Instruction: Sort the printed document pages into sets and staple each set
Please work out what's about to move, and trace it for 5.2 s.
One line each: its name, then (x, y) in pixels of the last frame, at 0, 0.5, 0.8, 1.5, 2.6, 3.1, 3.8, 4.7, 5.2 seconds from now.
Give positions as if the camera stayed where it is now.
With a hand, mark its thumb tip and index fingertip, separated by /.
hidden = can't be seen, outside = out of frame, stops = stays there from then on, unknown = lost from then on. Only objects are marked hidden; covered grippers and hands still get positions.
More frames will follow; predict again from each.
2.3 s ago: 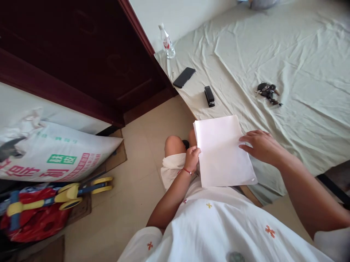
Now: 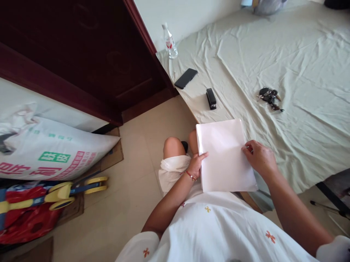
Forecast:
stack of white printed pages: (225, 156) (226, 156) (227, 158) (229, 160) (238, 152) (237, 152) (237, 150) (232, 152) (230, 149)
left hand: (211, 153)/(211, 154) (208, 141)/(206, 144) (209, 141)/(207, 143) (211, 142)/(213, 144) (231, 168)/(232, 167) (239, 184)/(237, 172) (213, 128)/(212, 135) (203, 121)/(204, 128) (201, 121)/(201, 130)
right hand: (244, 148)/(245, 146) (245, 144)/(245, 143) (243, 138)/(243, 141) (221, 124)/(217, 118) (218, 111)/(226, 116) (214, 115)/(223, 120) (214, 116)/(220, 122) (227, 116)/(230, 121) (241, 111)/(238, 114)

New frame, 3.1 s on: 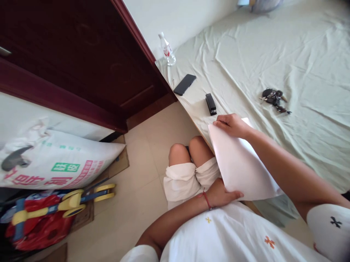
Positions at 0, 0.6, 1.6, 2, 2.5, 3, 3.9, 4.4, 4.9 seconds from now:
stack of white printed pages: (241, 161) (241, 160) (236, 162) (234, 157) (236, 158) (236, 158) (237, 162) (237, 152) (241, 151)
left hand: (245, 197)/(243, 182) (214, 138)/(213, 143) (203, 129)/(205, 136) (201, 129)/(202, 138) (210, 133)/(208, 132) (215, 138)/(212, 136) (218, 137)/(216, 135) (231, 163)/(230, 153) (236, 178)/(238, 173)
right hand: (214, 122)/(224, 127) (214, 124)/(220, 130) (228, 123)/(232, 128) (243, 117)/(240, 119) (243, 128)/(238, 129) unknown

